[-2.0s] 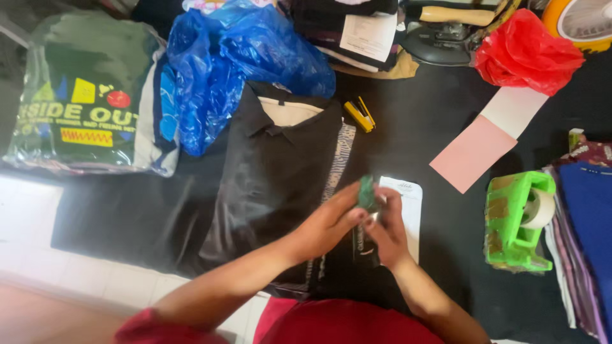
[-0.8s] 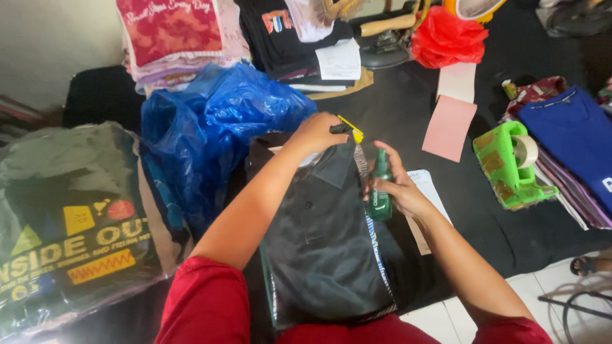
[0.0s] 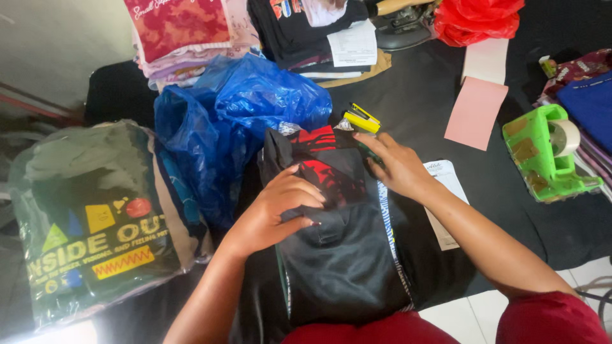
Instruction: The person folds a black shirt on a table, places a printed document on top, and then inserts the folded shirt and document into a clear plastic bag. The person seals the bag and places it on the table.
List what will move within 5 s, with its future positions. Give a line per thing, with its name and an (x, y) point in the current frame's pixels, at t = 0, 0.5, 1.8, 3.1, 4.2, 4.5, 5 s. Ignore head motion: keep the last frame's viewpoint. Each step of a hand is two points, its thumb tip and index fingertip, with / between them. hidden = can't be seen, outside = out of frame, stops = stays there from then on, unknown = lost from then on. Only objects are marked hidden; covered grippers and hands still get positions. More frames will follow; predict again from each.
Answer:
small green spray bottle: (375, 156) (383, 161) (393, 162) (403, 169) (435, 130) stops
stack of folded clothes topped by a black polo shirt: (337, 231) (343, 224) (351, 229) (345, 232) (335, 227) (334, 226) (343, 221)
left hand: (310, 225)/(316, 209) (324, 194)/(327, 181) (322, 186)/(323, 164) (338, 160)/(347, 133) (332, 237)/(303, 202) (305, 241)/(270, 216) (318, 238)/(281, 212)
right hand: (371, 164)/(358, 136) (382, 157)/(372, 139) (387, 164)/(384, 143) (394, 174)/(399, 151) (348, 239)/(354, 198) (380, 223)/(389, 193) (396, 237)/(400, 210)

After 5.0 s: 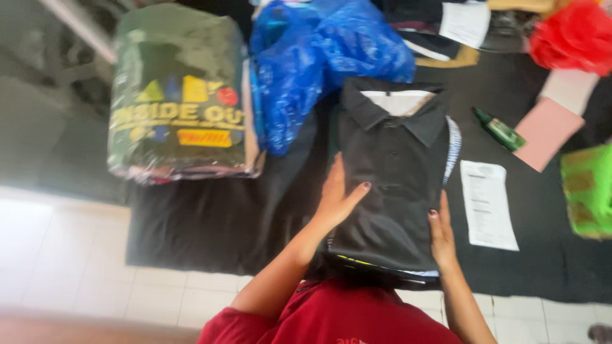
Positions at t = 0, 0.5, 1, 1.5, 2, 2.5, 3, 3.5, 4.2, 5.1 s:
plastic-wrapped clothes bundle with green Inside Out shirt: (184, 96) (184, 96) (184, 96) (204, 101) (210, 120) (198, 116) (206, 117) stops
white printed receipt: (488, 204) (488, 204) (488, 204) (488, 204) (488, 204) (488, 204) (488, 204) (488, 204) (488, 204) (488, 217)
left hand: (367, 186)/(337, 153) (237, 206)/(217, 187) (88, 178)/(81, 154) (113, 111)/(140, 93) (111, 104)/(125, 87) (161, 122)/(154, 77) (195, 268)/(225, 248) (300, 291)/(332, 268) outside (400, 189)/(386, 148)
right hand: (432, 213)/(443, 192) (404, 201)/(421, 156) (281, 160)/(279, 124) (254, 97)/(263, 91) (241, 117)/(265, 96) (179, 129)/(188, 93) (206, 235)/(205, 188) (310, 301)/(327, 263) outside (477, 252)/(496, 235)

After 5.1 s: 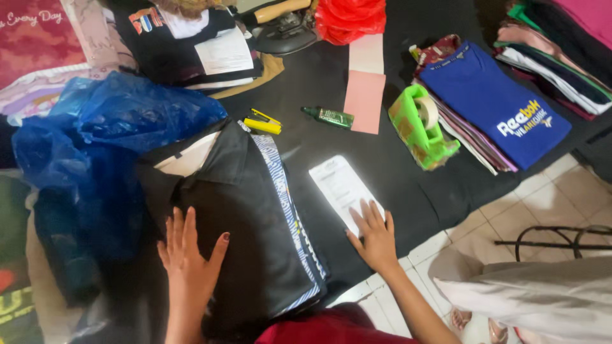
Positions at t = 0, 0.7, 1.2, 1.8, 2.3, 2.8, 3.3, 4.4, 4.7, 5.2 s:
small green spray bottle: (330, 117) (330, 117) (315, 105) (274, 131) (240, 113) (264, 134) (285, 152) (324, 111) stops
white printed receipt: (346, 195) (237, 217) (234, 225) (238, 224) (240, 229) (239, 230) (247, 240) (248, 219) (249, 215) (245, 206)
yellow stapler: (262, 122) (262, 122) (262, 122) (262, 122) (262, 122) (262, 122) (262, 122) (262, 122) (263, 120) (314, 149)
left hand: (226, 236)/(189, 208) (239, 224)/(195, 206) (207, 225)/(143, 231) (253, 228)/(198, 211) (253, 235)/(202, 219) (254, 235)/(203, 221) (259, 250)/(208, 227) (246, 238)/(209, 217) (247, 233)/(209, 214) (244, 224)/(203, 206)
right hand: (349, 233)/(354, 210) (271, 238)/(251, 209) (316, 117)/(315, 88) (276, 143)/(255, 109) (251, 124)/(216, 108) (216, 108)/(176, 115) (299, 179)/(277, 155) (271, 123)/(270, 100) (269, 128)/(263, 107) (315, 166)/(317, 146)

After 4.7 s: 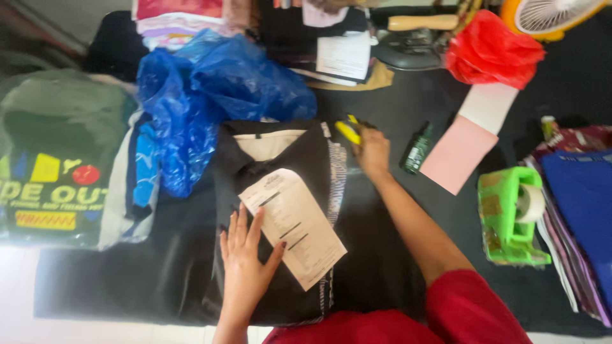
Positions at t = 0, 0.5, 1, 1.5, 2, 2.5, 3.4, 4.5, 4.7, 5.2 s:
stack of folded clothes topped by a black polo shirt: (274, 220) (274, 220) (273, 204) (281, 199) (266, 229) stops
white printed receipt: (293, 227) (293, 219) (300, 207) (289, 245) (271, 259) (263, 283) (258, 292) (262, 299) (251, 301) (271, 330)
yellow stapler: (349, 130) (386, 187) (391, 195) stops
left hand: (283, 244)/(258, 210) (284, 236)/(257, 201) (227, 238)/(213, 223) (233, 239)/(223, 227) (226, 283)/(213, 243) (252, 278)/(247, 241) (248, 288)/(236, 240) (233, 333)/(230, 286) (236, 330)/(230, 285) (238, 315)/(244, 299)
right hand: (351, 141)/(355, 120) (378, 205)/(390, 186) (327, 227)/(325, 203) (318, 270)/(315, 232) (284, 296)/(305, 248) (278, 299)/(273, 283) (281, 318)/(311, 276) outside/(245, 312) (241, 333)/(247, 297) (258, 339)/(270, 301)

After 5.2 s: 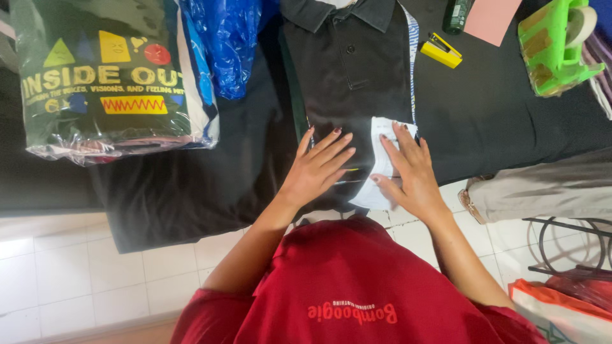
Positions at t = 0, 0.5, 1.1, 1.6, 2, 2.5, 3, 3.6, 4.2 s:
white printed receipt: (387, 164) (378, 140) (365, 112) (360, 120) stops
left hand: (343, 172)/(350, 150) (344, 169)/(348, 155) (309, 179)/(311, 166) (372, 239)/(383, 214) (446, 246)/(471, 222) (433, 240)/(457, 234) (364, 251)/(382, 252) (302, 159)/(290, 121) (315, 148)/(293, 121)
right hand: (376, 177)/(383, 138) (363, 144)/(364, 111) (354, 123)/(361, 78) (410, 169)/(432, 133) (436, 188)/(463, 158) (436, 191)/(461, 168) (397, 213)/(419, 195) (394, 204)/(424, 187) (422, 161)/(434, 145)

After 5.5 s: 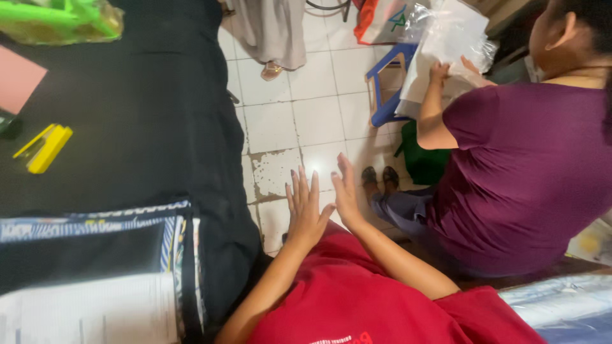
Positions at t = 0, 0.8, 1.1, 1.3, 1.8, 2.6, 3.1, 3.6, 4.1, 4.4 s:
stack of folded clothes topped by a black polo shirt: (96, 277) (96, 277) (96, 277) (96, 277) (96, 277) (58, 278) (92, 257) (67, 287) stops
white printed receipt: (86, 312) (86, 312) (86, 312) (86, 312) (86, 312) (96, 279) (119, 257) (74, 338) (67, 340) (64, 342)
left hand: (333, 207)/(311, 175) (279, 207)/(246, 177) (285, 209)/(254, 178) (292, 208)/(268, 181) (240, 282)/(192, 295) (119, 312)/(105, 316) (144, 289)/(128, 294) (158, 296)/(128, 307) (161, 293)/(127, 309) (163, 288)/(126, 312)
right hand: (333, 175)/(340, 155) (260, 192)/(262, 165) (263, 192)/(266, 164) (274, 192)/(274, 162) (203, 194)/(188, 170) (123, 211)/(125, 203) (147, 178)/(152, 184) (119, 309)/(47, 289) (119, 316)/(48, 295) (112, 317)/(41, 298)

